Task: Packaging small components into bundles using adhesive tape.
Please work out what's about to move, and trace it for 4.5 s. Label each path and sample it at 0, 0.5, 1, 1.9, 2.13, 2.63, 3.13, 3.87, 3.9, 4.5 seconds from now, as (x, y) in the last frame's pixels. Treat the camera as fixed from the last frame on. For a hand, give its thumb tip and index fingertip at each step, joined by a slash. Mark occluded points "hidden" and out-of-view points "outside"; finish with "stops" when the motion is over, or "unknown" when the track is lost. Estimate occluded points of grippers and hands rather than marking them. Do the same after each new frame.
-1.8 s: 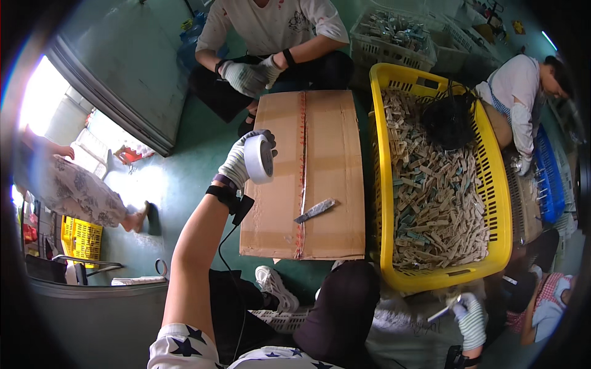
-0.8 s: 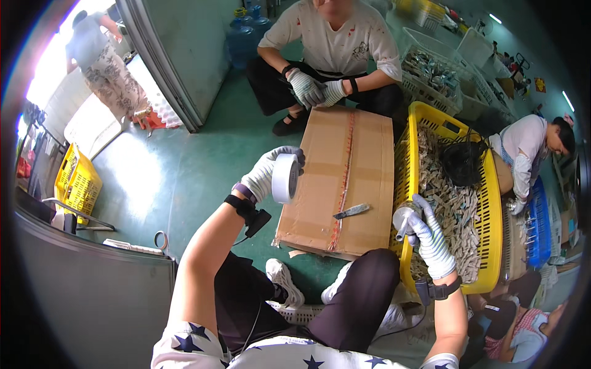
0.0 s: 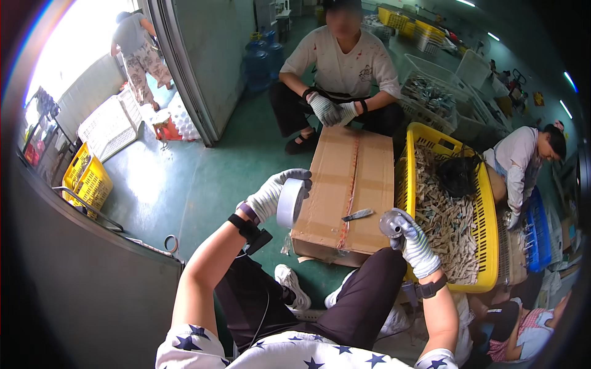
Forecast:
white tape roll: (291, 203) (301, 218) (305, 262) (307, 295) (306, 272) hidden hidden hidden hidden (309, 309)
small shiny round object with white stem: (392, 224) (416, 241) hidden hidden hidden hidden hidden hidden hidden hidden
left hand: (304, 184)/(308, 175) (317, 199)/(324, 187) (321, 251)/(329, 228) (323, 287)/(324, 252) (315, 266)/(316, 240) (326, 279)/(326, 274) (313, 271)/(310, 266) (316, 270)/(312, 264) (316, 273)/(313, 266) (294, 307)/(294, 283)
right hand: (401, 218)/(394, 212) (423, 238)/(417, 232) (425, 297)/(439, 280) (330, 279)/(317, 274) (341, 298)/(335, 267) (283, 310)/(292, 271) (302, 299)/(323, 255) (312, 301)/(330, 263) (311, 301)/(329, 263) (306, 311)/(310, 295)

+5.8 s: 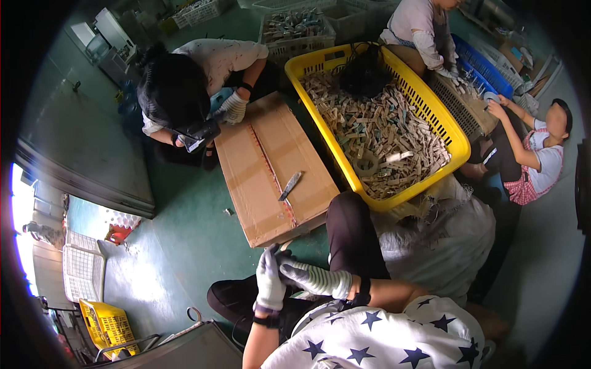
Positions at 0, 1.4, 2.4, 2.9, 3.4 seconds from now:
white tape roll: (367, 164) (367, 164) (371, 147) (341, 128) (267, 211)
left hand: (265, 256)/(277, 250) (276, 227)/(272, 218) (286, 225)/(278, 211) (310, 201)/(302, 185) (305, 214)/(292, 187)
right hand: (287, 264)/(272, 261) (380, 161)/(377, 155) (376, 163)/(375, 160) (372, 147)/(365, 148) (299, 187)/(298, 185)

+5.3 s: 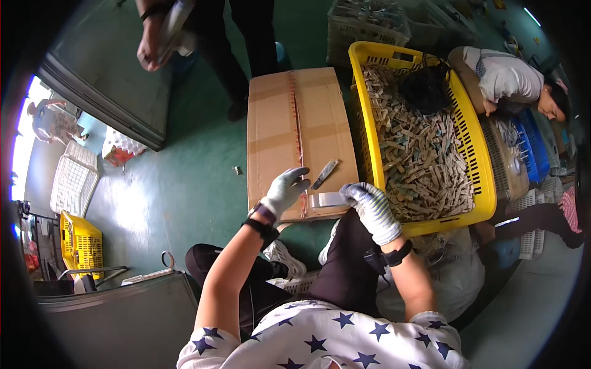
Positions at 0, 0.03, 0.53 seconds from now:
left hand: (311, 185)/(308, 172) (317, 182)/(313, 167) (330, 171)/(323, 162)

